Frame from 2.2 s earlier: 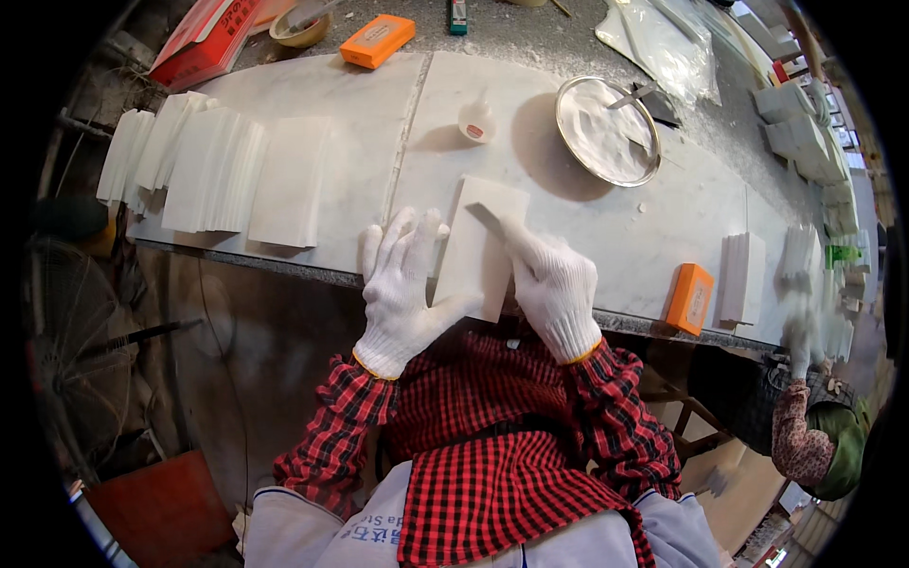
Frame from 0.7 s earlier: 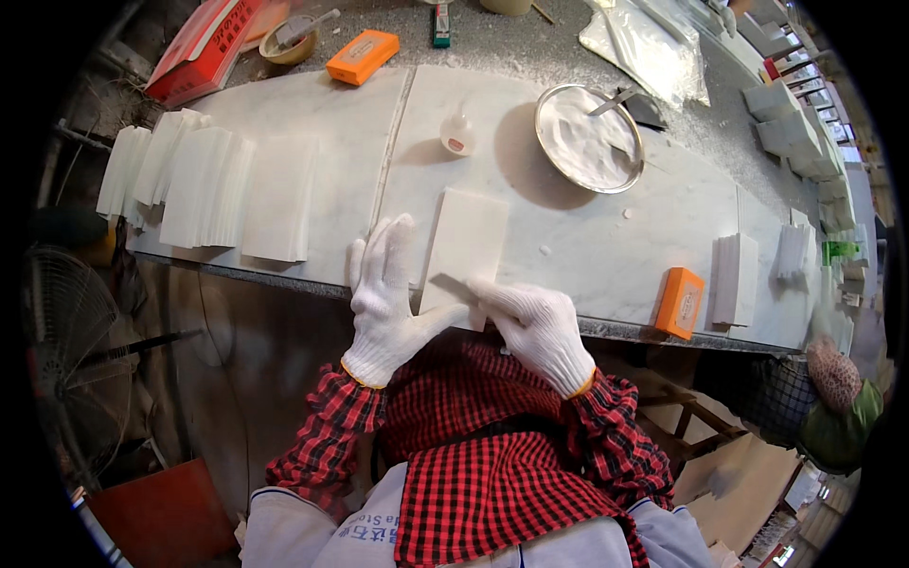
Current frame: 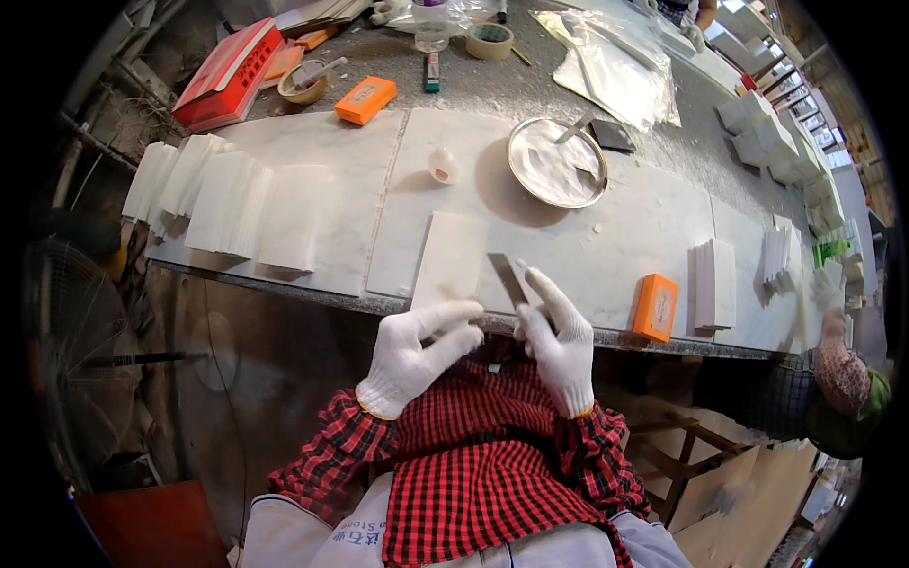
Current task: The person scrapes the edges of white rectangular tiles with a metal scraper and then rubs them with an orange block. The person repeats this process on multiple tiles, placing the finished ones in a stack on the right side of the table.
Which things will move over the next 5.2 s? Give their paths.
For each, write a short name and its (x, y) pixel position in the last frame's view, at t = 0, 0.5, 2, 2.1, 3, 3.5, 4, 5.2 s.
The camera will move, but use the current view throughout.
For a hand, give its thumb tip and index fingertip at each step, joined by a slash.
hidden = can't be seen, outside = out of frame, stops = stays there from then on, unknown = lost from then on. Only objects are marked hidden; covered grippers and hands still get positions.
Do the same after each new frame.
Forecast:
white rectangular tile: (450, 263) (451, 271) (541, 332) (529, 335) (470, 313) (476, 311) (503, 319) (578, 312)
metal scraper blade: (508, 281) (575, 194) (562, 195) stops
left hand: (474, 334)/(476, 317) (431, 342)/(423, 329) (518, 274)/(551, 267) (507, 274)/(544, 268) (415, 265)/(458, 251) (440, 262)/(473, 252) (466, 256)/(500, 248) (545, 257)/(570, 246)
right hand: (522, 312)/(527, 275) (592, 212)/(591, 183) (567, 359)/(552, 318) (556, 364)/(547, 324) (507, 352)/(524, 299) (499, 323)/(519, 270) (549, 281)/(532, 270) (625, 341)/(636, 321)

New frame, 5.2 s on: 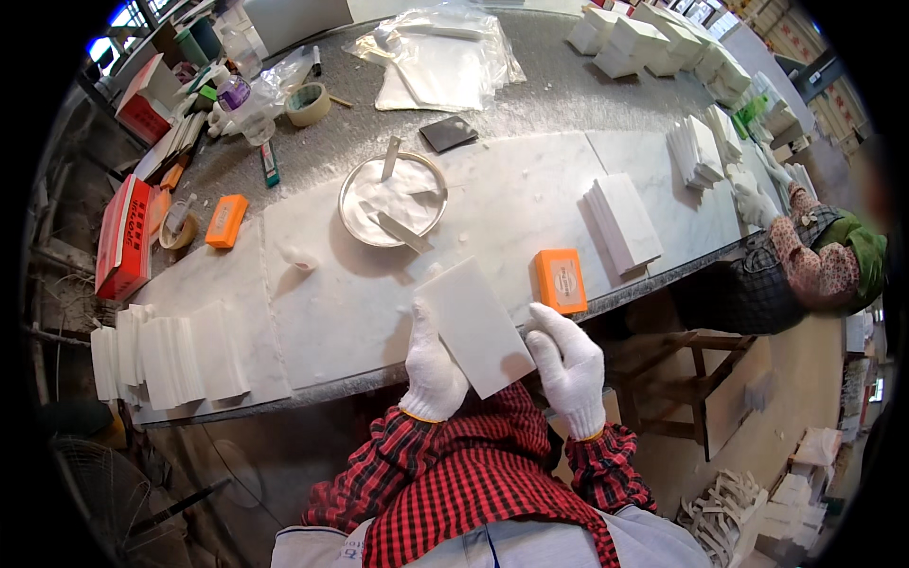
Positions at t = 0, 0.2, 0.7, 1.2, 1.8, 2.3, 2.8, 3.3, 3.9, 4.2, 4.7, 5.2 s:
white rectangular tile: (476, 327) (479, 319) (487, 316) (562, 324) (587, 317) (582, 323) (473, 330) (426, 309) (396, 311) (423, 298) (409, 312) (446, 317)
orange block: (561, 281) (561, 281) (561, 281) (561, 281) (561, 281) (561, 281) (561, 281) (556, 272) (417, 279) (393, 285) (440, 262) (535, 244)
left hand: (411, 298)/(441, 268) (423, 295)/(451, 267) (427, 288)/(462, 267) (427, 301)/(476, 268) (337, 339)/(367, 309) (371, 344)/(397, 316) (467, 373)/(468, 350) (407, 321)/(417, 309) (409, 320)/(407, 300) (407, 320)/(403, 302) (409, 317)/(406, 302) (408, 314)/(422, 302)
right hand: (530, 336)/(536, 309) (493, 361)/(530, 303) (485, 400)/(536, 311) (587, 355)/(535, 316) (626, 323)/(561, 299) (612, 329)/(562, 315) (478, 362)/(449, 349) (531, 280)/(565, 242) (413, 302)/(407, 267) (403, 310)/(398, 274) (439, 281)/(438, 248) (524, 263)/(536, 229)

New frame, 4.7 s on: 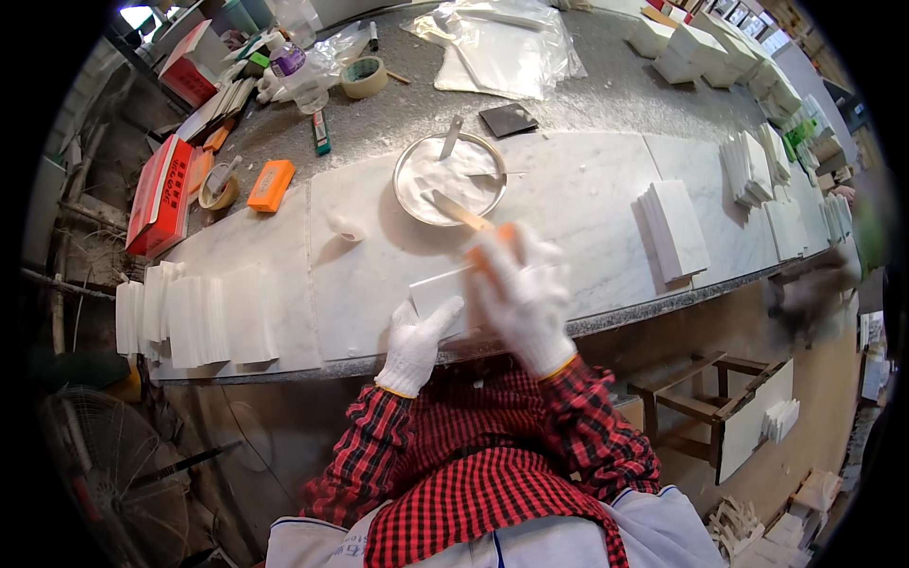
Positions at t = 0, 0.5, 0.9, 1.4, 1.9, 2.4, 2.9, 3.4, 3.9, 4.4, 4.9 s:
white rectangular tile: (454, 295) (491, 301) (505, 300) (603, 340) (697, 234) (674, 219) (663, 217) (679, 225) stops
metal scraper blade: (462, 213) (462, 213) (462, 213) (462, 213) (462, 213) (462, 213) (462, 213) (463, 202) (463, 205) (460, 198) (423, 279)
orange block: (493, 247) (588, 239) (593, 252) stops
left hand: (452, 300)/(450, 284) (453, 297)/(467, 286) (455, 289)/(476, 277) (553, 435)/(580, 425) (472, 403)/(482, 393) (480, 403)/(488, 392) (463, 402)/(468, 390) (455, 407)/(459, 395) (455, 407)/(461, 394) (455, 368)/(472, 348) (430, 300)/(459, 288)
right hand: (488, 267)/(491, 232) (576, 258)/(591, 225) (553, 359)/(580, 313) (628, 318)/(606, 297) (699, 215)/(707, 194) (661, 217)/(691, 181) (641, 225)/(665, 184) (474, 209)/(490, 193) (490, 216)/(495, 200) (499, 227)/(479, 215) (474, 309)/(463, 295)

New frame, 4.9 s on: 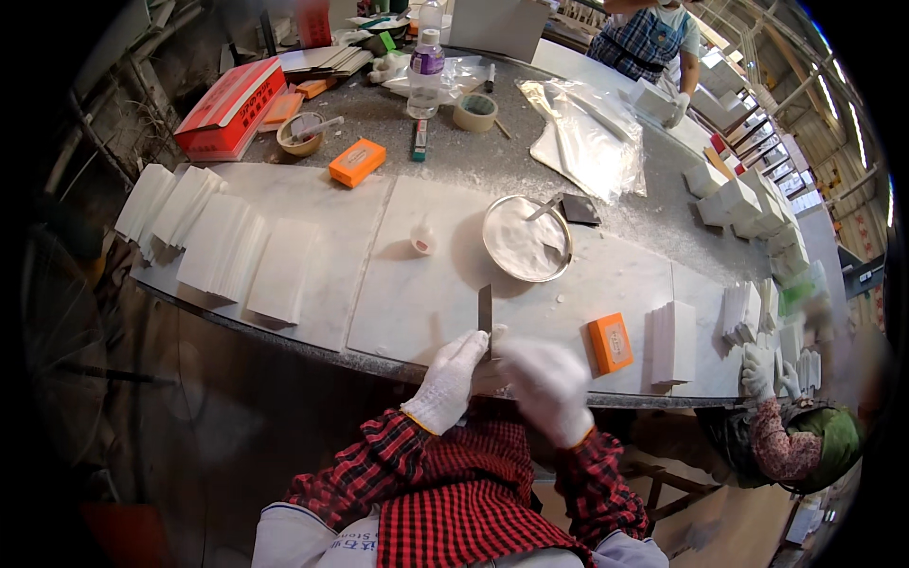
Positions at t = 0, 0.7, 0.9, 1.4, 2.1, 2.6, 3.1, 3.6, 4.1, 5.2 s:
metal scraper blade: (486, 312) (477, 330) (488, 343) (503, 394) (392, 340) (466, 373) (515, 388) (572, 326) (574, 288) (456, 336)
metal scraper blade: (555, 254) (586, 259) (521, 325) (560, 336) (559, 329) (570, 243) stops
left hand: (479, 332)/(502, 331) (476, 360)/(489, 356) (482, 369)/(492, 370) (463, 397)/(480, 381) (407, 367)/(413, 347) (467, 404)/(485, 398) (509, 418)/(507, 411) (527, 395)/(538, 372) (355, 373)/(352, 358) (336, 391)/(334, 370)
right hand: (523, 353)/(523, 338) (603, 277)/(606, 284) (553, 336)/(543, 348) (576, 355)/(555, 373) (566, 351)/(561, 363) (591, 251)/(606, 235) (502, 413)/(511, 397) (581, 343)/(562, 344) (581, 303)/(564, 300) (474, 343)/(455, 343)

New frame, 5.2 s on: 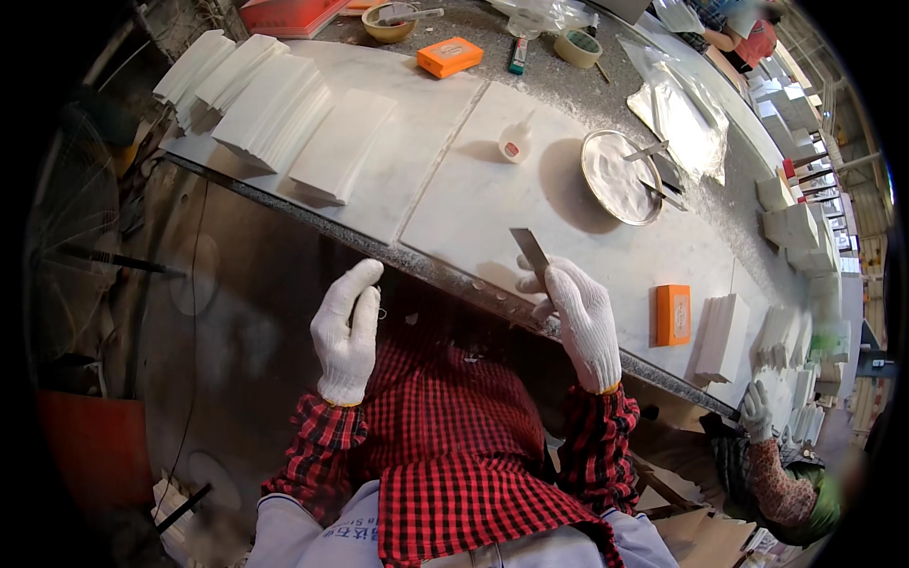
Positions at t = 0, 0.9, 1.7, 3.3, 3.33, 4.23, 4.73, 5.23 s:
white rectangular tile: (342, 143) (342, 143) (347, 141) (537, 318) (538, 318) (540, 280) (518, 279) (534, 266)
metal scraper blade: (531, 254) (454, 305) (542, 314) (648, 260) (649, 253) (644, 210) stops
orange block: (672, 314) (672, 314) (672, 314) (672, 314) (672, 314) (669, 307) (598, 253) (656, 280)
left hand: (370, 293)/(374, 267) (357, 279)/(340, 250) (353, 183)/(304, 130) (516, 350)/(525, 308) (516, 344)/(527, 303) (527, 299)/(525, 285) (511, 298)/(517, 279) (521, 284)/(519, 287)
right hand: (551, 267)/(525, 265) (489, 319)/(474, 313) (556, 327)/(526, 326) (645, 280)/(623, 280) (647, 275)/(624, 274) (663, 311)/(689, 287) (573, 273)/(597, 235) (643, 283)/(678, 260)

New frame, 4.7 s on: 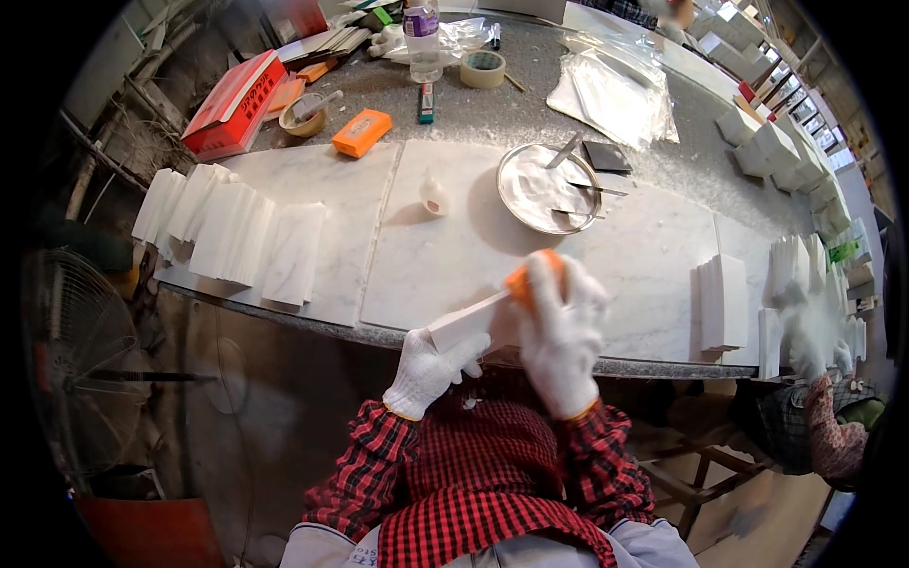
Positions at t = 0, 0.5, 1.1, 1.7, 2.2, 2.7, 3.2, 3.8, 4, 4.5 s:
white rectangular tile: (480, 322) (487, 307) (481, 322) (530, 353) (515, 339) (514, 338) (506, 340) (531, 355) (528, 368) (496, 348)
orange block: (537, 278) (614, 280) (577, 330) (622, 287) stops
left hand: (477, 342)/(481, 321) (478, 329)/(482, 330) (450, 330)/(465, 339) (494, 374)/(511, 355) (415, 328)/(456, 311) (455, 346)/(461, 319) (459, 354)/(462, 329) (476, 373)/(479, 338) (475, 368)/(482, 338) (423, 306)/(477, 290)
right hand: (521, 304)/(528, 263) (602, 287)/(632, 251) (570, 347)/(586, 301) (581, 344)/(541, 325) (543, 353)/(531, 326) (528, 359)/(525, 328) (561, 347)/(554, 314) (587, 345)/(586, 322) (577, 350)/(574, 331) (547, 369)/(525, 360)

